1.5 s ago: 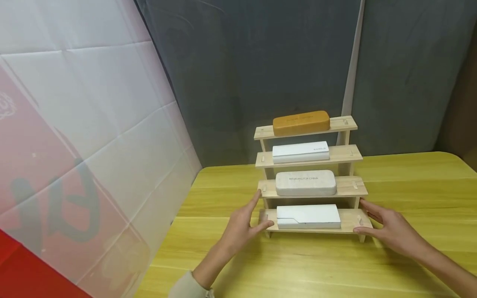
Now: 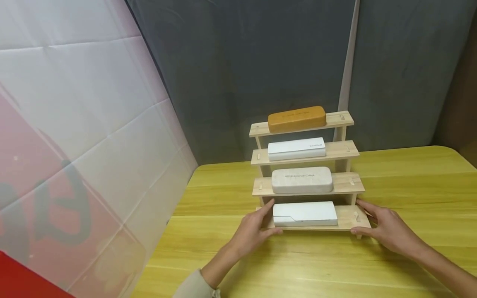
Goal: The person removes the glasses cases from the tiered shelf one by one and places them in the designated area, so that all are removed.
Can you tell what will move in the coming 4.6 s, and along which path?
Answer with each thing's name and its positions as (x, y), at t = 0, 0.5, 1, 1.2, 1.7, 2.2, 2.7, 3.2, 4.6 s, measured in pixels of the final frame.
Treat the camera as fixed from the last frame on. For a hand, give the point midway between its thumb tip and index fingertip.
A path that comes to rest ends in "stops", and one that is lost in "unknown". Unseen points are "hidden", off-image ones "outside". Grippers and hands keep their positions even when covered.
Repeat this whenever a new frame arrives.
white rectangular glasses case with flap: (305, 214) (305, 214) (305, 213) (305, 213) (305, 213) (306, 214) (302, 210) (288, 193) (230, 158)
left hand: (267, 213) (270, 210) (271, 211) (271, 211) (271, 213) (271, 212) (266, 208) (251, 192) (200, 164)

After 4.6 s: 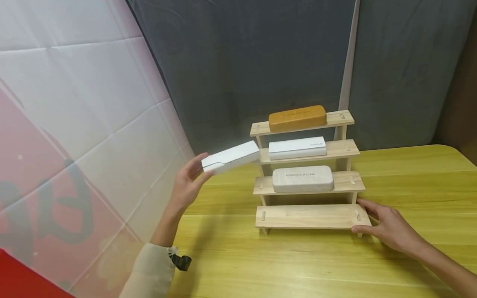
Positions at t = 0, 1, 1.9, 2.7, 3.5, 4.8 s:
white rectangular glasses case with flap: (231, 157) (221, 165) (228, 176) stops
left hand: (201, 164) (197, 169) (202, 180) (198, 178) (198, 176) (218, 181)

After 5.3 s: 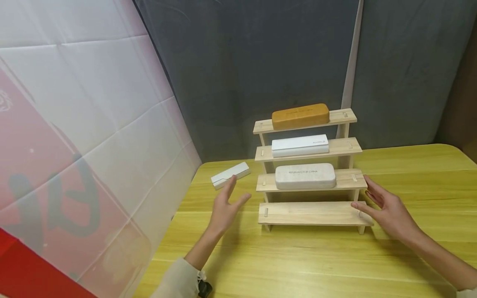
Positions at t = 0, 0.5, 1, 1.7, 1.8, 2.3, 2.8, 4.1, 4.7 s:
left hand: (232, 183) (241, 186) (251, 187) (258, 183) (259, 183) (263, 179) (268, 179) (272, 173) (274, 175)
right hand: (347, 187) (347, 185) (346, 184) (344, 182) (344, 182) (343, 180) (341, 177) stops

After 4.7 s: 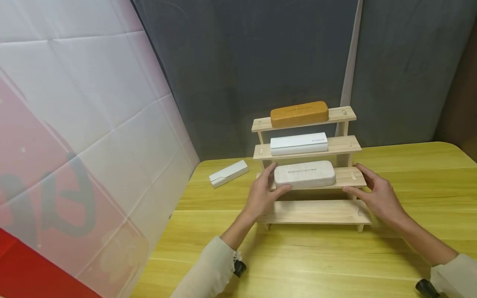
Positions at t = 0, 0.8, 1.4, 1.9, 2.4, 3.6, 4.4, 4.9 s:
beige rounded glasses case: (305, 174) (305, 174) (304, 174) (304, 174) (302, 174) (287, 174) (267, 175) (253, 175)
left hand: (272, 173) (273, 174) (273, 174) (274, 176) (273, 176) (257, 175) (237, 177) (223, 178)

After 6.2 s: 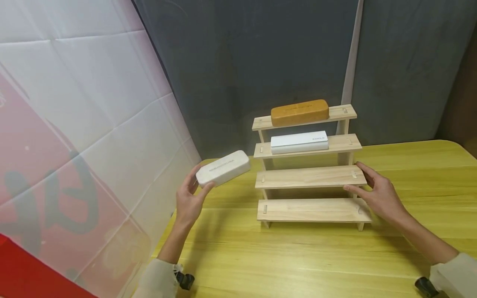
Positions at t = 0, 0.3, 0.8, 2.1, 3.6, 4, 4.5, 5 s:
beige rounded glasses case: (223, 169) (225, 169) (231, 176) (234, 181) stops
left hand: (198, 174) (198, 175) (207, 180) (212, 187) (205, 173) (205, 167) (211, 158) (225, 147)
right hand: (339, 172) (339, 172) (339, 172) (339, 172) (339, 171) (339, 167) (339, 160) (339, 153)

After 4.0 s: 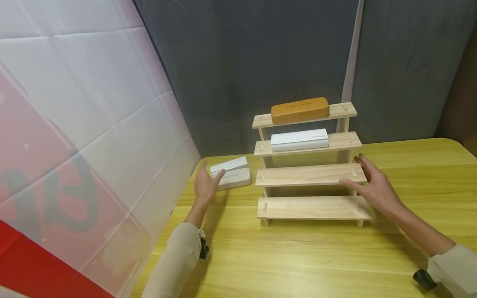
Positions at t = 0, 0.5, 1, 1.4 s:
left hand: (205, 165) (211, 156) (225, 145) (244, 140)
right hand: (339, 165) (339, 158) (339, 151) (338, 146)

